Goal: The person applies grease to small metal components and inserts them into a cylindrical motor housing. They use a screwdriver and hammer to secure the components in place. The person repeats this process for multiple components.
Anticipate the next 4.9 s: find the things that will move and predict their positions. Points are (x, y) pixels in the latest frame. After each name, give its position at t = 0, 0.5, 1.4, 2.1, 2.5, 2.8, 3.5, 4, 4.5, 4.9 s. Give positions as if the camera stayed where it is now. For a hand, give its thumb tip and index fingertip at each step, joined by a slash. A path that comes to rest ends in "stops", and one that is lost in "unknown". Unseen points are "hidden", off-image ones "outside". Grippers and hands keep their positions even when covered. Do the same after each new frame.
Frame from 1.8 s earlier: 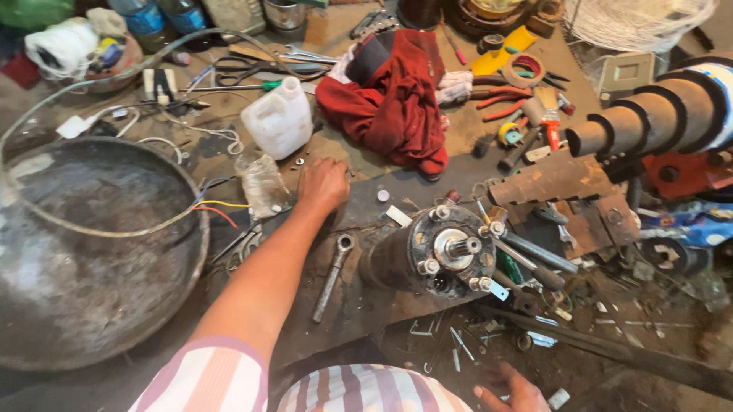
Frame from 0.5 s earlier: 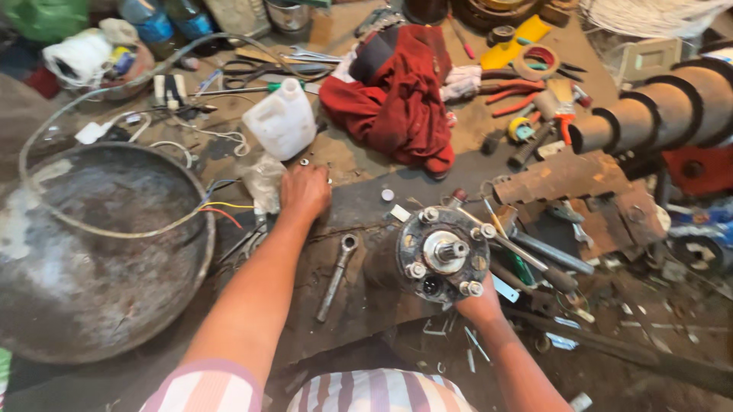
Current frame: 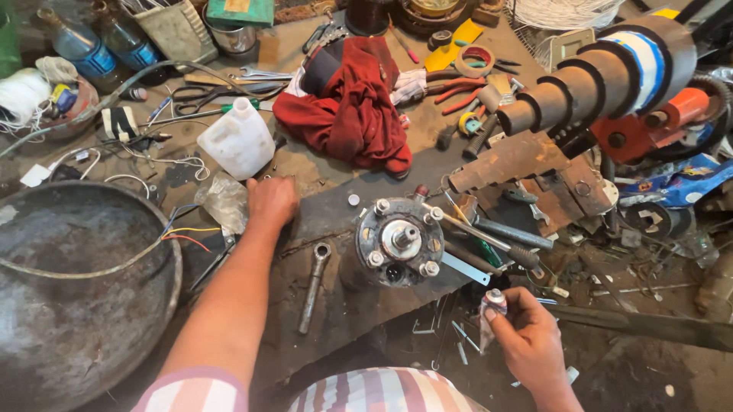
small red and white grease tube: (490, 315) (434, 329) (400, 351) (395, 356) (392, 360) (391, 362) (393, 349) (387, 350) (392, 340) (395, 340)
small metal screw: hidden (349, 315) (377, 352) (374, 358) (371, 364) (371, 367) (373, 351) (367, 341) (372, 339) (374, 342)
left hand: (295, 181)/(294, 181) (340, 314)/(339, 303) (367, 352)/(371, 337) (364, 360)/(369, 349) (366, 365)/(359, 332) (365, 370)/(358, 333) (369, 354)/(367, 339) (353, 345)/(354, 331) (362, 343)/(363, 330) (372, 347)/(368, 327)
right hand: (491, 313)/(493, 309) (444, 344)/(439, 324) (417, 366)/(407, 351) (423, 373)/(407, 355) (419, 371)/(405, 360) (421, 374)/(403, 364) (413, 367)/(407, 353) (403, 357)/(402, 353) (410, 352)/(404, 343) (417, 354)/(407, 340)

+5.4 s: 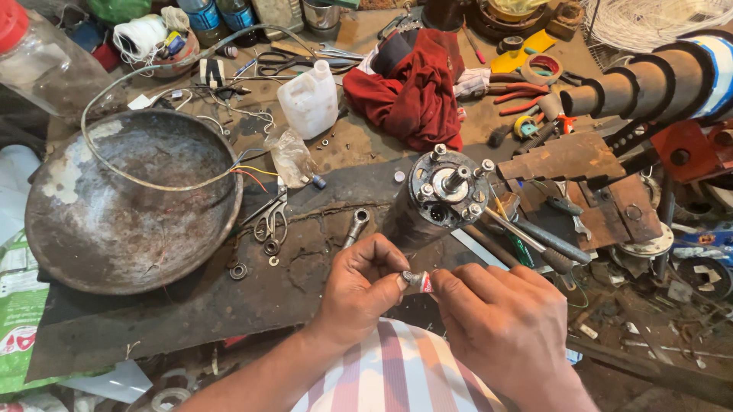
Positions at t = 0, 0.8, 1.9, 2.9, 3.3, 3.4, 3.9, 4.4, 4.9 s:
small red and white grease tube: (423, 282) (470, 243) (451, 259) hidden hidden hidden hidden hidden hidden
small metal screw: (405, 276) (382, 259) (397, 223) (455, 250) (451, 226) (451, 226) (440, 221) (439, 218) (441, 224)
left hand: (402, 280)/(399, 272) (379, 260)/(375, 259) (390, 224)/(390, 220) (447, 263)/(445, 251) (444, 263)/(446, 231) (444, 264)/(445, 231) (435, 228)/(442, 157) (451, 222)/(450, 144) (445, 227)/(454, 153)
right hand: (440, 292)/(438, 278) (465, 244)/(471, 239) (510, 174)/(511, 160) (459, 257)/(465, 249) (452, 229)/(457, 222) (451, 228)/(456, 222) (448, 225)/(454, 221) (444, 218)/(460, 202) (448, 222)/(463, 199)

